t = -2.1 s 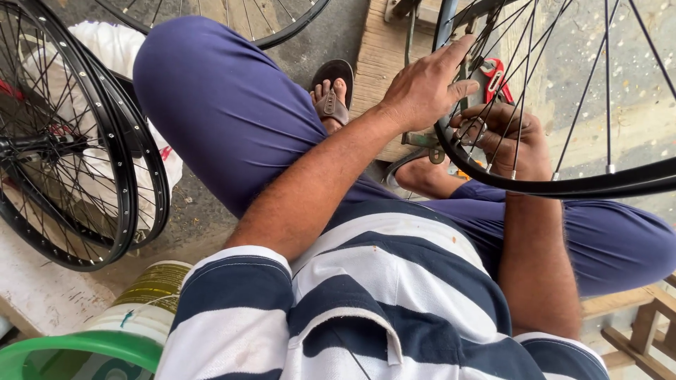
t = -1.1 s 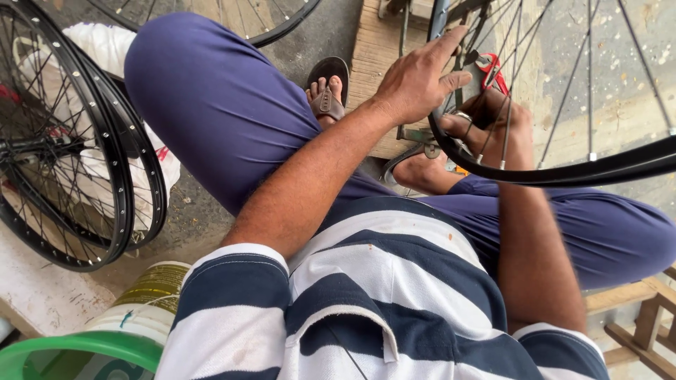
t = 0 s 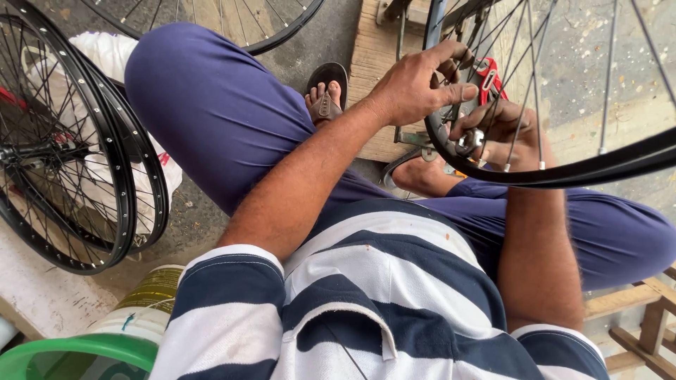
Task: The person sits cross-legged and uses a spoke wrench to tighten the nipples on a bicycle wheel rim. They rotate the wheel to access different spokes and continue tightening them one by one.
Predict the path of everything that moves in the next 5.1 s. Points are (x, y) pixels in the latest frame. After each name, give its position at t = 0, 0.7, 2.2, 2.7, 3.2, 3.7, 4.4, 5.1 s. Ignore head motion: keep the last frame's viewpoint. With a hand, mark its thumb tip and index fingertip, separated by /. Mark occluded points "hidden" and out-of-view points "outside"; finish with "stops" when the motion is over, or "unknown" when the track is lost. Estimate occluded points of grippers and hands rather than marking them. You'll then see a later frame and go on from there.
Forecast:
black spoked bicycle wheel: (549, 79) (548, 82) (556, 87) (550, 82) (550, 81) (571, 40) outside (585, 75)
round metal spoke wrench: (470, 140) (452, 112) (454, 129) (454, 110) hidden hidden hidden (524, 86)
left hand: (476, 95)/(467, 56) (474, 86)/(452, 32) (487, 101)/(469, 36) (457, 77)/(461, 68) (460, 117)/(451, 92) (471, 133)/(473, 124) (466, 113)/(449, 107) (476, 180)/(489, 158)
right hand: (479, 150)/(471, 122) (456, 105)/(456, 93) (443, 136)/(451, 110) (458, 112)/(459, 95) (453, 123)/(462, 99) (469, 175)/(470, 163) (448, 136)/(449, 114) (525, 88)/(529, 77)

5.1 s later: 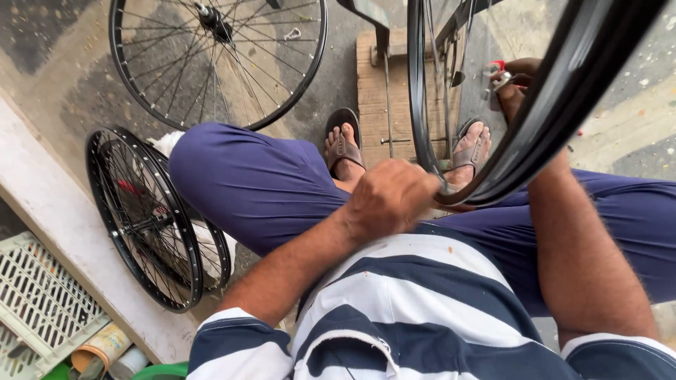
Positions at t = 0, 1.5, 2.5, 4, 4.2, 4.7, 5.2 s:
black spoked bicycle wheel: (507, 74) (486, 88) (502, 73) (501, 77) (507, 73) (505, 74) (512, 76)
round metal spoke wrench: (501, 81) (443, 120) (441, 126) (450, 114) (444, 123) (439, 122) (446, 116)
left hand: (440, 190)/(440, 169) (421, 107)/(413, 85) (457, 99)/(442, 58) (449, 89)/(427, 42) (459, 93)/(431, 35) stops
right hand: (501, 83)/(505, 71) (453, 127)/(448, 105) (442, 120)/(444, 112) (449, 113)/(447, 93) (443, 123)/(437, 97) (455, 129)/(444, 108) (434, 114)/(452, 113)

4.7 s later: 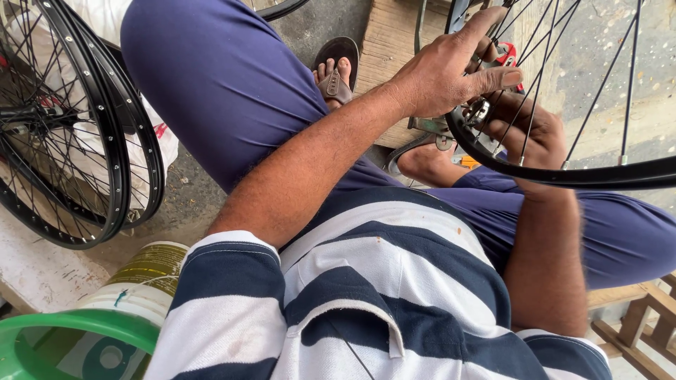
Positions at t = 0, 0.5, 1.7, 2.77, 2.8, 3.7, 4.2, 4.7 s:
black spoked bicycle wheel: (565, 82) (568, 88) (578, 87) (571, 86) (573, 86) (585, 84) (579, 81) (577, 78)
left hand: (517, 83)/(501, 6) (512, 85)/(499, 9) (520, 84)/(499, 14) (501, 72)/(496, 19) (501, 72)/(496, 20) (498, 82)/(495, 32) (489, 75)/(474, 65) (478, 100)/(470, 88)
right hand: (494, 122)/(489, 96) (468, 99)/(483, 104) (462, 109)/(472, 92) (468, 103)/(470, 88) (468, 102)/(470, 85) (474, 99)/(470, 88) (477, 108)/(479, 91) (472, 114)/(477, 96)

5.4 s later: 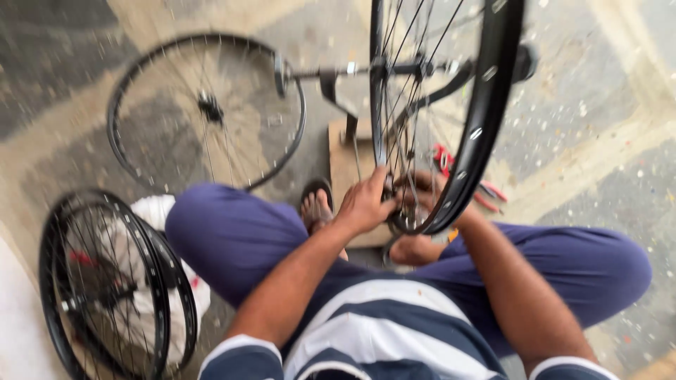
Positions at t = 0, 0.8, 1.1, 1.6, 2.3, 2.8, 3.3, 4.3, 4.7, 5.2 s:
black spoked bicycle wheel: (444, 84) (439, 79) (445, 127) (458, 151) (460, 152) (463, 163) (462, 160) (457, 132) (458, 132) (462, 136)
round metal spoke wrench: hidden hidden hidden (437, 152) (420, 196) (418, 194) (419, 192) (432, 172) stops
left hand: (400, 196)/(387, 171) (400, 234)/(406, 224) (397, 232)/(400, 212) (403, 228)/(397, 206) (427, 246)/(408, 213) (390, 220)/(391, 202) (407, 235)/(403, 216) (426, 149)/(408, 133) (427, 150)/(411, 136) (426, 150)/(406, 127)
right hand: (404, 195)/(398, 186) (450, 170)/(449, 163) (465, 167)/(460, 159) (440, 154)/(446, 150) (422, 200)/(418, 197) (420, 194)/(416, 202) (422, 187)/(416, 192) (431, 173)/(423, 160) (431, 174)/(424, 160) (424, 174)/(420, 161)

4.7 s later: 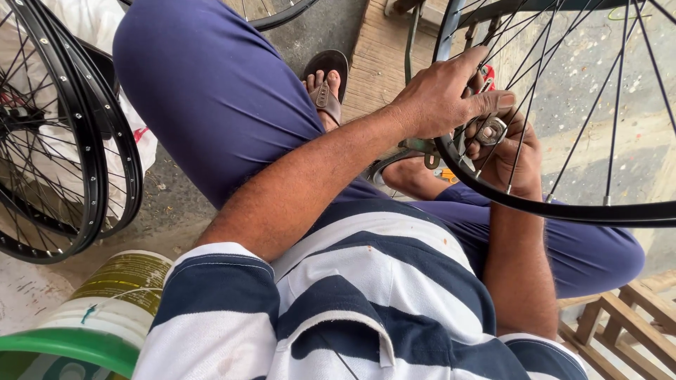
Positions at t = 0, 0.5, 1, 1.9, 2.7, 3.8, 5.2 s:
round metal spoke wrench: (489, 131) (483, 129) (464, 128) (463, 141) (493, 169) (469, 141) (474, 117)
left hand: (512, 104)/(487, 71) (507, 102)/(485, 56) (506, 101)/(484, 49) (510, 107)/(486, 59) (546, 109)/(504, 75) (518, 106)/(491, 44) (496, 69)/(483, 55)
right hand: (488, 131)/(487, 111) (480, 128)/(482, 110) (469, 129)/(467, 117) (457, 134)/(479, 132) (506, 168)/(498, 148) (477, 137)/(473, 121) (477, 120)/(482, 102)

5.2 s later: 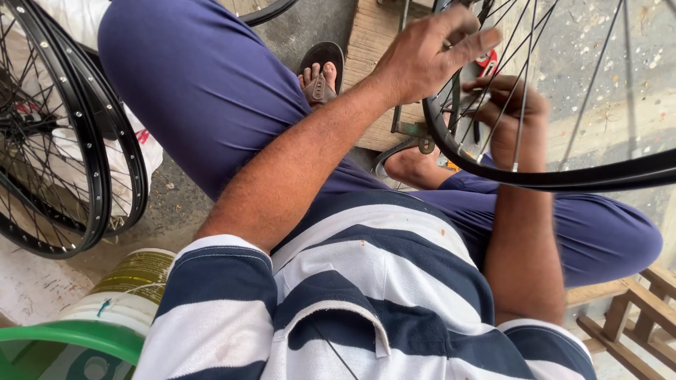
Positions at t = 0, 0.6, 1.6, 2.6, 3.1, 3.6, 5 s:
black spoked bicycle wheel: (555, 82) (555, 81) (557, 78) (570, 49) outside (588, 26) (551, 92)
round metal spoke wrench: (471, 100) (455, 103) (484, 94) (453, 109) hidden hidden (496, 91)
left hand: (490, 48)/(478, 36) (490, 77)/(478, 33) (488, 82)/(473, 36) (461, 120)/(443, 95) (458, 137)/(469, 123) (457, 134)/(447, 118) (434, 161)/(441, 140)
right hand: (475, 103)/(479, 84) (463, 104)/(459, 91) (478, 106)/(490, 90) (469, 113)/(463, 105) (470, 190)/(478, 161) (477, 168)/(482, 151) (508, 102)/(498, 77)

